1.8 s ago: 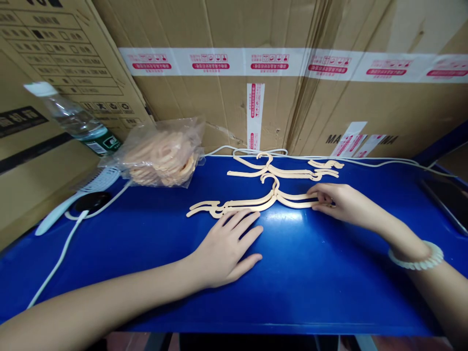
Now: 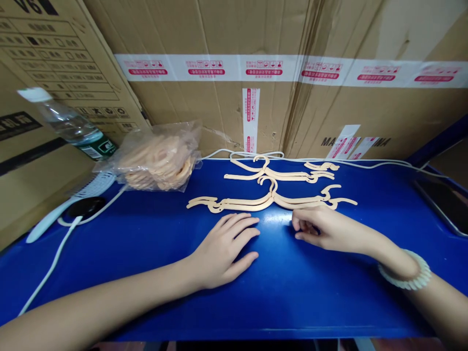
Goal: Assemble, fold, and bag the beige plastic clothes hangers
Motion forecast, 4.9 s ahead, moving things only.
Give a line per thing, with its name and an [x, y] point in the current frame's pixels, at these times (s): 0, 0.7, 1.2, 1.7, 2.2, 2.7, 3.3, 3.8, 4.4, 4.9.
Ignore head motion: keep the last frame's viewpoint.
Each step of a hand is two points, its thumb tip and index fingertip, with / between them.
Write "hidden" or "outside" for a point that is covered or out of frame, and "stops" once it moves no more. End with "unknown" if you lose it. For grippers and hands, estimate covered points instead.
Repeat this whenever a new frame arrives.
beige plastic folding hanger: [264, 172] [264, 172] [264, 172] [264, 172] [264, 172] [264, 172] [264, 172] [267, 170] [291, 191] [287, 201]
beige hanger end piece: [314, 167] [314, 167] [314, 167] [314, 167] [314, 167] [326, 164] [249, 206] [217, 196] [193, 199] [199, 202]
left hand: [256, 252]/[260, 235] [255, 254]/[260, 235] [255, 254]/[261, 236] [254, 248]/[260, 236] [254, 249]/[261, 238] [253, 249]/[261, 238] [258, 225]/[256, 222] [245, 207]/[233, 203] [219, 203]/[215, 204] [223, 209]/[219, 210]
right hand: [301, 234]/[298, 233] [297, 235]/[294, 233] [297, 235]/[293, 233] [300, 220]/[298, 220] [335, 167]/[334, 164] [334, 161]/[338, 161] [254, 232]/[259, 242] [286, 178]/[287, 178] [308, 200]/[303, 196] [312, 204]/[306, 200]

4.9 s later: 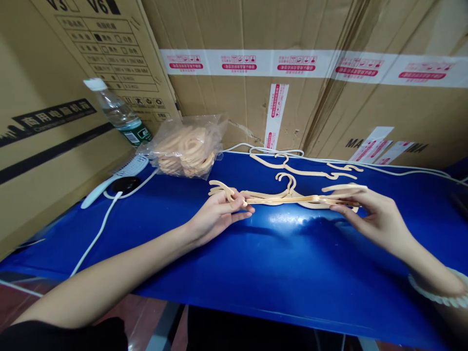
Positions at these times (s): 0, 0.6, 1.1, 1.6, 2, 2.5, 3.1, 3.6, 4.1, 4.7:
beige plastic folding hanger: [311, 199] [307, 205] [305, 206] [301, 199] [313, 177] [289, 199] stops
beige hanger end piece: [227, 191] [226, 193] [226, 193] [219, 193] [226, 187] [224, 205] [228, 199] [229, 197] stops
left hand: [248, 200]/[242, 201] [249, 202]/[240, 205] [247, 204]/[240, 205] [247, 200]/[238, 199] [252, 210]/[252, 209] [264, 251]/[271, 229] [262, 248]/[270, 226] [262, 247]/[269, 225] [261, 248]/[270, 222] [257, 234]/[255, 241]
right hand: [334, 205]/[329, 201] [327, 211]/[326, 207] [328, 212]/[326, 209] [325, 215]/[320, 212] [327, 203]/[324, 199] [317, 213]/[318, 215] [322, 210]/[319, 213] [326, 208]/[326, 212] [329, 205]/[334, 212] [328, 204]/[335, 210]

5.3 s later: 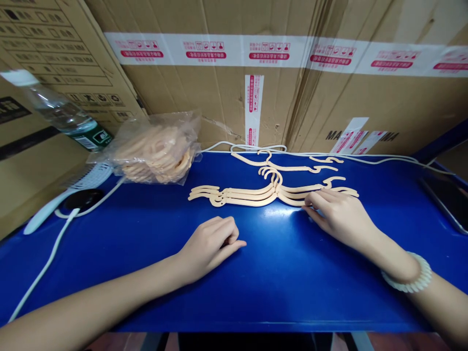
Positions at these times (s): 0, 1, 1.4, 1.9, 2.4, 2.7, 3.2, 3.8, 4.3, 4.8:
beige hanger end piece: [328, 160] [328, 160] [328, 160] [328, 160] [328, 160] [328, 160] [332, 163] [329, 145] [221, 222] [195, 195]
left hand: [242, 239]/[229, 246] [238, 229]/[233, 237] [234, 234]/[230, 242] [236, 229]/[228, 237] [233, 230]/[237, 236] [237, 232]/[247, 227] [238, 235]/[247, 232] [238, 231]/[246, 226] [242, 223]/[243, 225] [223, 198]/[220, 199]
right hand: [307, 203]/[312, 208] [299, 213]/[305, 218] [299, 218]/[307, 226] [296, 221]/[304, 227] [314, 201]/[302, 199] [340, 170]/[333, 163] [344, 164]/[338, 161] [344, 144]/[338, 146] [248, 228]/[248, 223] [287, 169]/[286, 169]

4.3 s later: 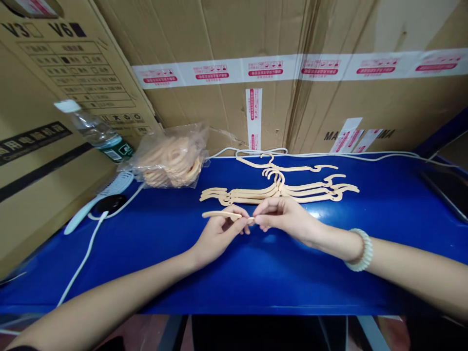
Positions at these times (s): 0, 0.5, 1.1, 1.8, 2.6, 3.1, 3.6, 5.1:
beige plastic folding hanger: [279, 188] [279, 188] [279, 188] [279, 188] [279, 188] [279, 188] [279, 188] [275, 166]
beige plastic folding hanger: [278, 184] [278, 184] [278, 184] [278, 184] [278, 184] [278, 184] [278, 184] [274, 163]
beige plastic folding hanger: [280, 193] [280, 193] [280, 193] [280, 193] [280, 193] [280, 193] [280, 193] [275, 171]
beige plastic folding hanger: [271, 164] [272, 165] [284, 174] [295, 194] [290, 200] [284, 199] [290, 177] [275, 175]
beige hanger end piece: [230, 215] [207, 193] [202, 186] [213, 191] [213, 192] [206, 194] [215, 195] [222, 177]
left hand: [249, 217]/[249, 219] [231, 195]/[228, 197] [224, 188]/[220, 190] [233, 201]/[228, 206] [231, 200]/[225, 206] [230, 198]/[221, 203] [248, 230]/[254, 226] [261, 216]/[262, 196]
right hand: [254, 219]/[254, 216] [288, 169]/[288, 169] [307, 190]/[300, 183] [310, 199]/[304, 196] [308, 204]/[298, 203] [301, 208]/[296, 205] [304, 199]/[306, 195] [287, 180]/[286, 165]

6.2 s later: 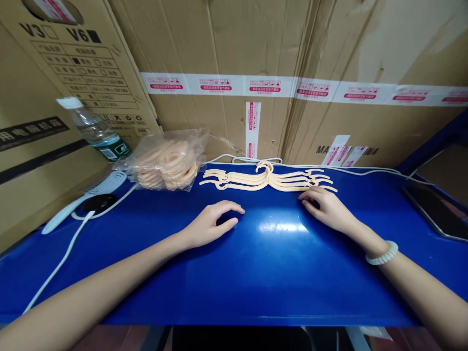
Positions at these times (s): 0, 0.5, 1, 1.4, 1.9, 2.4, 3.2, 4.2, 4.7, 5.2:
beige plastic folding hanger: [268, 184] [268, 184] [268, 184] [267, 183] [268, 183] [282, 162] [258, 184] [261, 185] [259, 241] [258, 230]
left hand: [236, 219]/[244, 213] [236, 222]/[245, 219] [236, 221]/[244, 219] [236, 219]/[244, 213] [236, 222]/[243, 216] [230, 204]/[228, 189] [232, 206]/[234, 191] [232, 200]/[227, 186] [245, 213]/[243, 201] [244, 217]/[241, 211]
right hand: [304, 200]/[299, 201] [304, 201]/[299, 200] [313, 193]/[307, 189] [309, 196]/[299, 188] [305, 197]/[305, 198] [318, 188]/[315, 184] [305, 207]/[292, 203] [305, 200]/[300, 191] [285, 219]/[288, 215] [278, 238]/[264, 219]

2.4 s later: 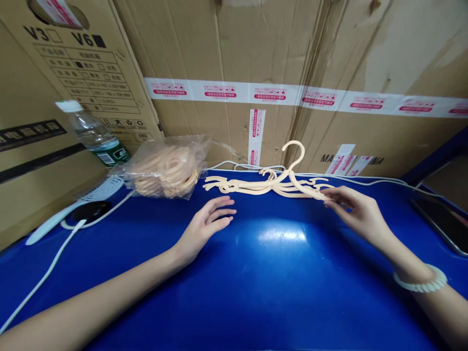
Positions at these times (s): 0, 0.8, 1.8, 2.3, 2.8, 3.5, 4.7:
beige plastic folding hanger: [288, 172] [263, 195] [266, 197] [264, 260] [263, 247] [265, 245] [262, 230]
left hand: [232, 216]/[230, 199] [234, 218]/[236, 201] [235, 213]/[229, 196] [248, 227]/[246, 213] [247, 231]/[244, 224] [252, 254]/[265, 223] [247, 250]/[257, 233]
right hand: [325, 200]/[322, 195] [312, 221]/[298, 216] [313, 213]/[307, 203] [293, 236]/[295, 230] [285, 257]/[270, 234] [283, 259]/[268, 233] [284, 254]/[267, 232]

